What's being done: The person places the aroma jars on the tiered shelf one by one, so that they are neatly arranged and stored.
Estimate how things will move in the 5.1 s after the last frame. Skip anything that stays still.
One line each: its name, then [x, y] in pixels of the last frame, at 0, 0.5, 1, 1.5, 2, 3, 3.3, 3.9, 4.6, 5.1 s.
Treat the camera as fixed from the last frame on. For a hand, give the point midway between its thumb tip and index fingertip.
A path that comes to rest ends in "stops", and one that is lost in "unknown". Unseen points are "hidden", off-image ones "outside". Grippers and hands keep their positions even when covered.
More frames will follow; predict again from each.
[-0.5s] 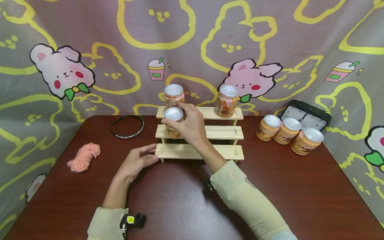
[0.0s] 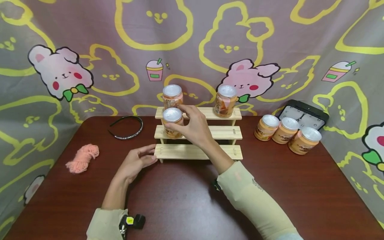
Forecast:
right hand: [171, 115] [182, 117] [194, 118] [204, 119] [223, 116] [255, 115] [261, 115] [268, 114] [265, 118] [266, 117]

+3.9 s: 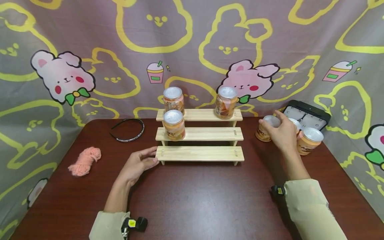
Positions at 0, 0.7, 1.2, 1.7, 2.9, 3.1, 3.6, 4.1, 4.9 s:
orange aroma jar with silver lid: [268, 129] [264, 127] [263, 127] [263, 127] [263, 126] [263, 126] [261, 125] [258, 124] [245, 126]
right hand: [269, 115] [266, 119] [267, 117] [266, 118] [268, 117] [268, 117] [267, 116] [263, 115] [249, 116]

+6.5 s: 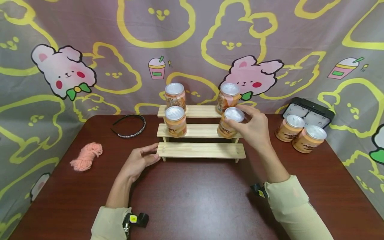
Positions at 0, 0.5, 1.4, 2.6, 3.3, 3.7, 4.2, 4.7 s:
right hand: [231, 114] [227, 113] [226, 113] [245, 114] [266, 114] [280, 112] [295, 114] [305, 117]

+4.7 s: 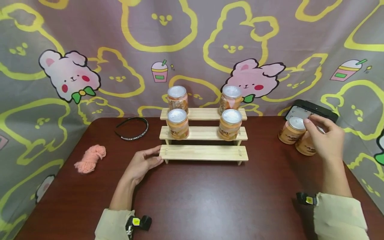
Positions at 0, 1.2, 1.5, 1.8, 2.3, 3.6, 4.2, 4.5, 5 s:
orange aroma jar with silver lid: [308, 143] [312, 141] [311, 142] [310, 141] [308, 143] [291, 139] [280, 141] [276, 141] [269, 142]
right hand: [308, 119] [320, 129] [318, 132] [318, 132] [315, 132] [299, 130] [285, 130] [282, 131] [275, 132]

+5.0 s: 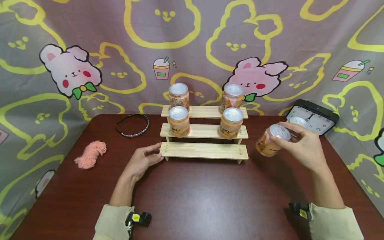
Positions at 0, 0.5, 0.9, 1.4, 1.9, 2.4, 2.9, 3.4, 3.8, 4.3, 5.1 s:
orange aroma jar with silver lid: [272, 141] [264, 141] [256, 142] [248, 145] [239, 148] [225, 151] [209, 149] [194, 147] [188, 145] [184, 145] [181, 146]
right hand: [276, 132] [266, 132] [258, 134] [248, 136] [239, 140] [223, 143] [205, 142] [189, 141] [183, 137] [178, 137] [176, 140]

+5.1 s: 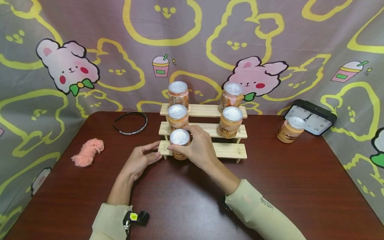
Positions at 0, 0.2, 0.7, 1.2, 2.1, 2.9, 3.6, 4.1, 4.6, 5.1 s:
right hand: [175, 139] [175, 139] [179, 138] [190, 140] [217, 139] [253, 128] [282, 119] [291, 119] [300, 119] [298, 121]

